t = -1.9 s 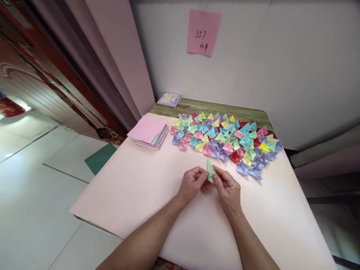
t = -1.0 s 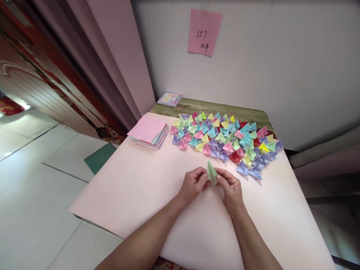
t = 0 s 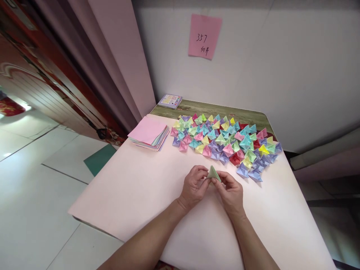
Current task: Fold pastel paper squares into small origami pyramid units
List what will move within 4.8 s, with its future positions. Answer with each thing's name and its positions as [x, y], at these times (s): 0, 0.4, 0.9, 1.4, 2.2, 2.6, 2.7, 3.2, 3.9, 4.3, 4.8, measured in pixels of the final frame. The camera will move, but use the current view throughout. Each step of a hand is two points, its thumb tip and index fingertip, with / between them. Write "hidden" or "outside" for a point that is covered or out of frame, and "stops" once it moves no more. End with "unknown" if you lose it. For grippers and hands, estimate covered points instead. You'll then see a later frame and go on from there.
light green origami paper: [213, 175] [213, 181] [214, 183] [214, 183] [213, 181] [216, 185] [215, 185] [209, 178] [209, 176] [210, 178] [210, 172]
left hand: [209, 180]/[212, 179] [205, 181]/[210, 175] [205, 181]/[211, 182] [206, 181]/[212, 181] [205, 183]/[210, 182] [216, 185]/[213, 188] [217, 185]/[212, 190] [206, 173]/[207, 170] [204, 173]/[209, 173] [209, 176]/[210, 176] [208, 176]/[209, 175]
right hand: [213, 180]/[214, 173] [214, 183]/[214, 181] [215, 182]/[219, 172] [216, 183]/[216, 177] [213, 183]/[211, 178] [215, 178]/[215, 182] [215, 177]/[216, 182] [217, 179]/[215, 169] [212, 182]/[213, 175] stops

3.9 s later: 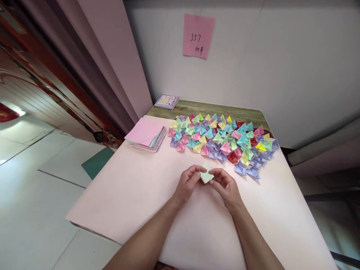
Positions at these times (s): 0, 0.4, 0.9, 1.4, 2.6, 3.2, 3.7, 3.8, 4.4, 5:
left hand: [202, 173]/[206, 172] [206, 175]/[208, 175] [206, 176]/[207, 174] [208, 176]/[202, 174] [205, 174]/[204, 175] [206, 175]/[200, 166] [209, 176]/[205, 179] [209, 177]/[205, 180] [210, 178]/[206, 183] [207, 176]/[205, 177]
right hand: [210, 181]/[211, 174] [213, 175]/[212, 177] [211, 177]/[212, 174] [211, 177]/[214, 174] [212, 176]/[211, 177] [209, 178]/[208, 177] [209, 179]/[209, 176] [210, 178]/[209, 179] [213, 176]/[213, 175] [216, 176]/[216, 172]

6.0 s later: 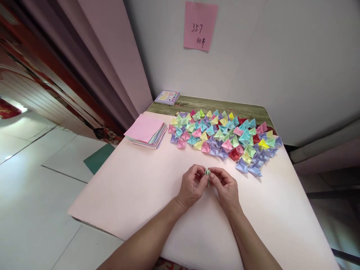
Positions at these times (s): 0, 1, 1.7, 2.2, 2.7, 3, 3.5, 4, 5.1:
left hand: [209, 177]/[206, 178] [203, 169]/[204, 168] [203, 169]/[204, 168] [204, 171]/[205, 168] [204, 175]/[207, 172] [203, 174]/[207, 174] [202, 173]/[206, 172] [202, 174]/[205, 173] [199, 174]/[199, 162]
right hand: [211, 175]/[209, 171] [219, 171]/[216, 168] [218, 172]/[218, 164] [217, 174]/[218, 175] [215, 174]/[215, 177] [223, 171]/[222, 167] [222, 173]/[223, 169] [218, 173]/[219, 175] [221, 170]/[222, 170]

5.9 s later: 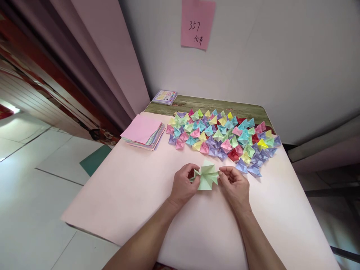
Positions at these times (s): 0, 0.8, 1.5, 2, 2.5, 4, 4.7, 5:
light green origami paper: [206, 175] [205, 177] [207, 178] [200, 197] [194, 183] [191, 182] [198, 177] [197, 176]
left hand: [196, 177]/[199, 171] [198, 171]/[194, 171] [205, 182]/[205, 170] [191, 211]/[198, 187] [175, 187]/[176, 181] [173, 184]/[181, 178] [191, 194]/[201, 185] [191, 195]/[201, 185]
right hand: [220, 172]/[220, 170] [214, 175]/[217, 163] [216, 174]/[218, 176] [213, 185]/[215, 186] [207, 175]/[208, 177] [203, 195]/[203, 177] [205, 184]/[206, 175] [206, 174]/[207, 168]

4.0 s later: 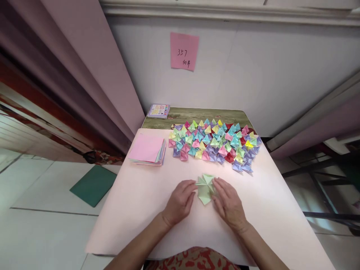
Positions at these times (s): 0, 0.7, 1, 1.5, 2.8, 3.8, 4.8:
light green origami paper: [205, 188] [208, 182] [207, 182] [208, 177] [208, 180] [209, 179] [209, 177]
left hand: [192, 193]/[198, 187] [205, 198]/[212, 188] [205, 198]/[212, 188] [207, 197]/[214, 185] [207, 187]/[206, 171] [203, 189]/[205, 188] [208, 184]/[215, 180]
right hand: [215, 196]/[213, 182] [216, 187]/[214, 179] [214, 178]/[213, 172] [213, 164]/[212, 167] [220, 187]/[209, 174] [223, 189]/[221, 189] [219, 179]/[214, 172]

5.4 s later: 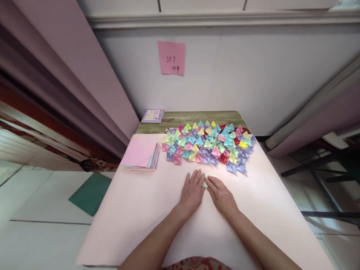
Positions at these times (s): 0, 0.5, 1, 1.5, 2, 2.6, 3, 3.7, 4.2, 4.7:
light green origami paper: [204, 182] [206, 181] [207, 184] [207, 181] [208, 180] [207, 181] [210, 183] [217, 193] [205, 190] [205, 189]
left hand: [203, 186]/[206, 175] [203, 189]/[205, 177] [207, 193]/[208, 195] [204, 186]/[203, 189] [204, 186]/[204, 184] [205, 190]/[208, 193] [208, 190]/[209, 197] [213, 189]/[212, 189] [202, 187]/[199, 190] [199, 188]/[202, 187]
right hand: [209, 188]/[204, 178] [219, 189]/[211, 186] [214, 198]/[214, 199] [218, 188]/[222, 194] [217, 187]/[221, 189] [219, 194]/[217, 193] [219, 193]/[219, 197] [229, 194]/[222, 188] [213, 199]/[207, 198] [213, 197]/[209, 197]

